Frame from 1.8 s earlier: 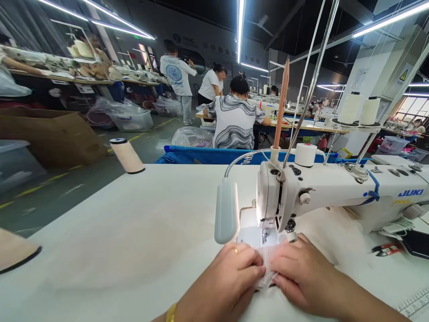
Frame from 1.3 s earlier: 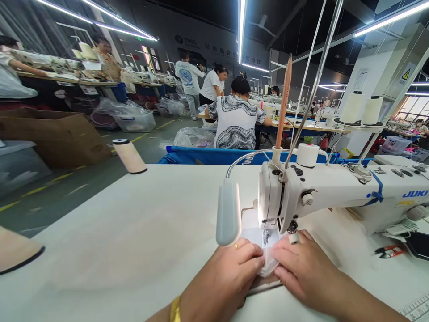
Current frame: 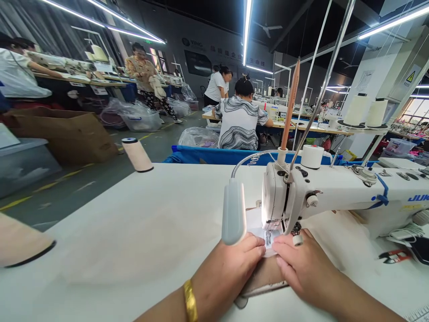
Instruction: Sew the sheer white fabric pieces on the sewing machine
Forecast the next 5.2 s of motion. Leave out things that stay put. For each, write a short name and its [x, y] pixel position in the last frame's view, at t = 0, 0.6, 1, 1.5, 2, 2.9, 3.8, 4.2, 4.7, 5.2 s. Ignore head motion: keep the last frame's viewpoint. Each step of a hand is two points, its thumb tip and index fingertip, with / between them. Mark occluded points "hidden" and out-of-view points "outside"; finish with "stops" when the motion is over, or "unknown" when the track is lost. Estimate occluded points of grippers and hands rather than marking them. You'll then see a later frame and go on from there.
sheer white fabric piece: [269, 249] [267, 246] [270, 268] [272, 266] [274, 263] [270, 257] [263, 239] [252, 259] [254, 291] [259, 286]
left hand: [257, 253]/[267, 262] [260, 258]/[262, 244] [268, 290]/[262, 286] [264, 285]/[268, 287] [262, 275]/[269, 279] [261, 275]/[268, 288] [256, 256]/[260, 235] [244, 238]/[248, 251] unknown
right hand: [282, 258]/[273, 257] [284, 253]/[273, 246] [283, 275]/[274, 277] [286, 274]/[279, 278] [288, 268]/[273, 266] [286, 274]/[275, 277] [286, 256]/[272, 246] [275, 275]/[259, 270] [257, 311]/[253, 309] unknown

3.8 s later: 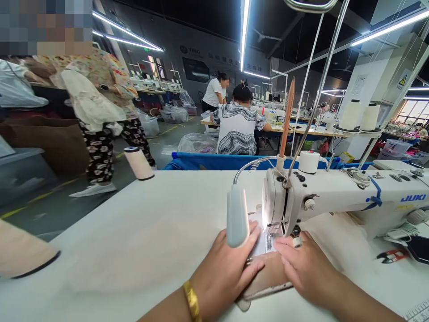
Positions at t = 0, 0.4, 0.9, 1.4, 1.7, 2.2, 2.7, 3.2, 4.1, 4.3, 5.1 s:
sheer white fabric piece: [264, 243] [254, 263] [256, 295] [261, 289] [257, 272] [265, 270] [263, 275] [263, 276] [270, 273] [271, 274] [268, 266]
left hand: [257, 260]/[261, 239] [245, 242]/[249, 255] unknown
right hand: [287, 259]/[273, 250] [276, 278]/[261, 274] [259, 315]/[256, 312] unknown

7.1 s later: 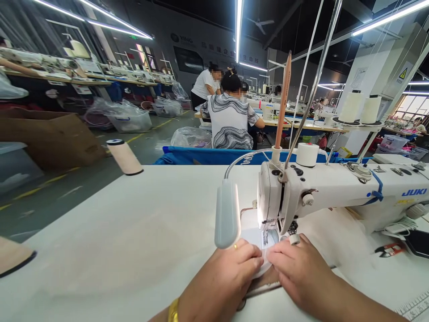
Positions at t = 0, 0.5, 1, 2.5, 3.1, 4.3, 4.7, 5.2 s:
sheer white fabric piece: [265, 259] [266, 259] [266, 254] [268, 264] [271, 259] [270, 262] [269, 251] [266, 245]
left hand: [248, 263]/[266, 275] [254, 266]/[267, 278] [251, 263]/[268, 265] [258, 272]/[260, 277] [255, 270]/[260, 275] [258, 276]/[266, 284] [253, 258]/[259, 266] [254, 250]/[262, 255]
right hand: [283, 267]/[272, 272] [284, 266]/[272, 270] [285, 259]/[268, 257] [282, 267]/[269, 268] [285, 261]/[280, 266] [288, 267]/[275, 271] [281, 263]/[271, 258] [279, 248]/[274, 257]

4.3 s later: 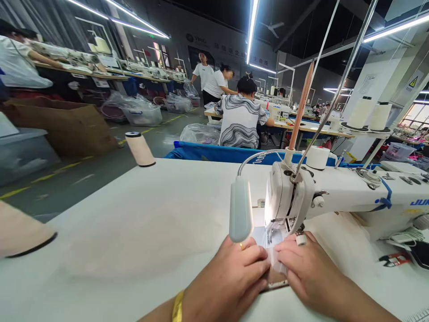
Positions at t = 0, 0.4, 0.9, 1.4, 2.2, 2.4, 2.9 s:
sheer white fabric piece: [273, 261] [272, 251] [270, 244] stops
left hand: [261, 274]/[269, 282] [257, 255]/[262, 265] [258, 248]/[265, 254] [258, 249]/[267, 255] [258, 249]/[266, 244] [256, 251]/[263, 251] [262, 273]/[261, 284]
right hand: [290, 267]/[278, 271] [284, 263]/[274, 257] [283, 248]/[277, 257] [284, 259]/[279, 270] [282, 253]/[270, 246] [284, 249]/[271, 250] [290, 245]/[282, 256]

